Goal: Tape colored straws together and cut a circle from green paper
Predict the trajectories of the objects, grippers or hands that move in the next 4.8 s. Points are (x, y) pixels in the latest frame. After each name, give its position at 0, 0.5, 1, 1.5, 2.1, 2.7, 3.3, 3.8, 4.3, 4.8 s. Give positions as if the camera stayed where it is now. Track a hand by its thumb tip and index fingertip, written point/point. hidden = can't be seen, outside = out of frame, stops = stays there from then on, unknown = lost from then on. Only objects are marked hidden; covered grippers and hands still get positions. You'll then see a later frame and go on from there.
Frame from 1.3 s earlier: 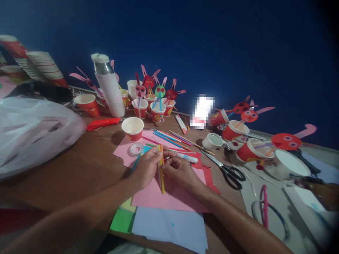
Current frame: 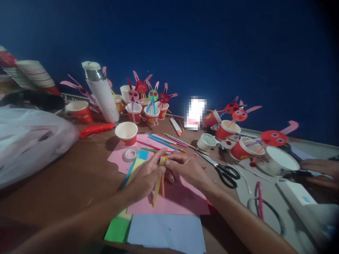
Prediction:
yellow and orange straws: (159, 182) (160, 182) (161, 184) (162, 182) (161, 182) (161, 182) (153, 168) (153, 167) (151, 169) (150, 164)
left hand: (168, 166)/(166, 148) (169, 167)/(169, 149) (172, 169)/(171, 150) (170, 164)/(177, 161) (170, 165)/(174, 171) (171, 165)/(173, 173) (156, 153)/(159, 151) (155, 151)/(157, 150) (152, 151)/(155, 151) (153, 149)/(153, 148)
right hand: (165, 161)/(165, 171) (166, 161)/(165, 170) (165, 162)/(164, 167) (167, 159)/(167, 164) (167, 158)/(167, 164) (167, 157)/(168, 163) (165, 159)/(171, 168) (158, 172)/(165, 180) (156, 176)/(162, 186) (157, 173)/(156, 184)

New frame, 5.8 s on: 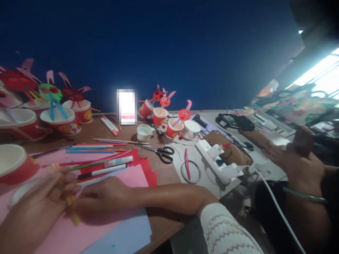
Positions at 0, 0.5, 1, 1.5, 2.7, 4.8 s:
yellow and orange straws: (66, 194) (63, 198) (60, 203) (54, 202) (58, 201) (75, 193)
white charging cable: (279, 207) hidden hidden hidden hidden (276, 191)
left hand: (62, 177)/(67, 175) (62, 177)/(61, 174) (62, 177)/(61, 176) (56, 176)/(57, 176) (65, 175)/(65, 174) (83, 182)/(79, 178)
right hand: (77, 211)/(76, 217) (76, 203)/(81, 217) (76, 204)/(84, 215) (80, 184)/(92, 192) (121, 200)/(119, 206) (241, 167)/(240, 167)

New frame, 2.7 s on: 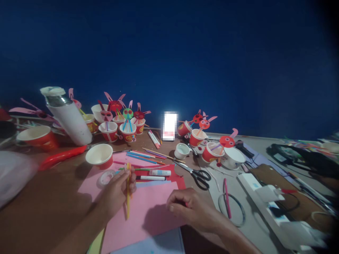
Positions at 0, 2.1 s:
yellow and orange straws: (128, 190) (135, 188)
left hand: (133, 173)/(132, 172) (139, 181)/(138, 177)
right hand: (171, 208)/(169, 213) (322, 230)/(320, 231)

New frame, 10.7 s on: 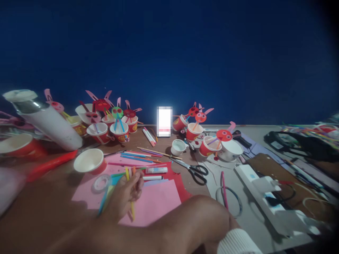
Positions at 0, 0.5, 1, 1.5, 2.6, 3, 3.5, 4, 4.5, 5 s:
yellow and orange straws: (131, 193) (132, 194) (130, 197) (136, 206) (138, 214) (140, 211) (139, 215) (139, 215) (139, 216) (139, 219)
left hand: (142, 172)/(142, 176) (143, 173)/(143, 177) (141, 177)/(143, 177) (148, 189)/(149, 192) (152, 197)/(153, 201) (153, 195)/(153, 199) (153, 194)/(152, 199) (153, 194)/(151, 198) (155, 197)/(154, 202) (155, 203)/(157, 203)

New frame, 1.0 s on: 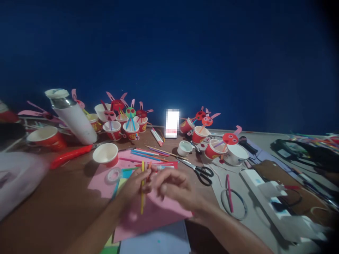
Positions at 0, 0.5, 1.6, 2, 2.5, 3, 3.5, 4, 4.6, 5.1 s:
yellow and orange straws: (143, 187) (148, 195) (150, 203) (151, 200) (150, 204) (150, 204) (151, 205) (151, 207) (151, 203) (136, 180)
left hand: (153, 170)/(154, 171) (160, 181)/(160, 184) (163, 189)/(164, 192) (164, 187)/(163, 191) (163, 186)/(162, 191) (163, 187)/(161, 190) (165, 189)/(164, 194) (166, 194)/(167, 194) (168, 187)/(169, 191) (144, 166)/(145, 167)
right hand: (162, 188)/(157, 190) (168, 169)/(160, 167) (162, 177)/(153, 178) (163, 177)/(154, 170) (163, 177)/(152, 172) (163, 178)/(153, 172) (162, 177)/(153, 175) (160, 179)/(152, 178) (160, 176)/(156, 179) (174, 160)/(168, 165)

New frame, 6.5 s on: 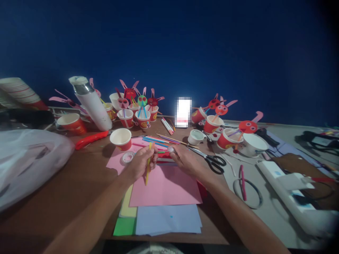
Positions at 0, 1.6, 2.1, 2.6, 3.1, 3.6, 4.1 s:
white glue pen: hidden (163, 151) (174, 140) (167, 145) (165, 145) (163, 144) (160, 144)
left hand: (156, 150)/(156, 153) (155, 147)/(151, 150) (151, 146)/(152, 146) (155, 147)/(152, 147) (157, 151)/(152, 155) (158, 151)/(152, 155) (155, 150)/(147, 156)
right hand: (172, 152)/(168, 148) (160, 155)/(159, 153) (172, 144)/(170, 141) (167, 147)/(163, 143) unknown

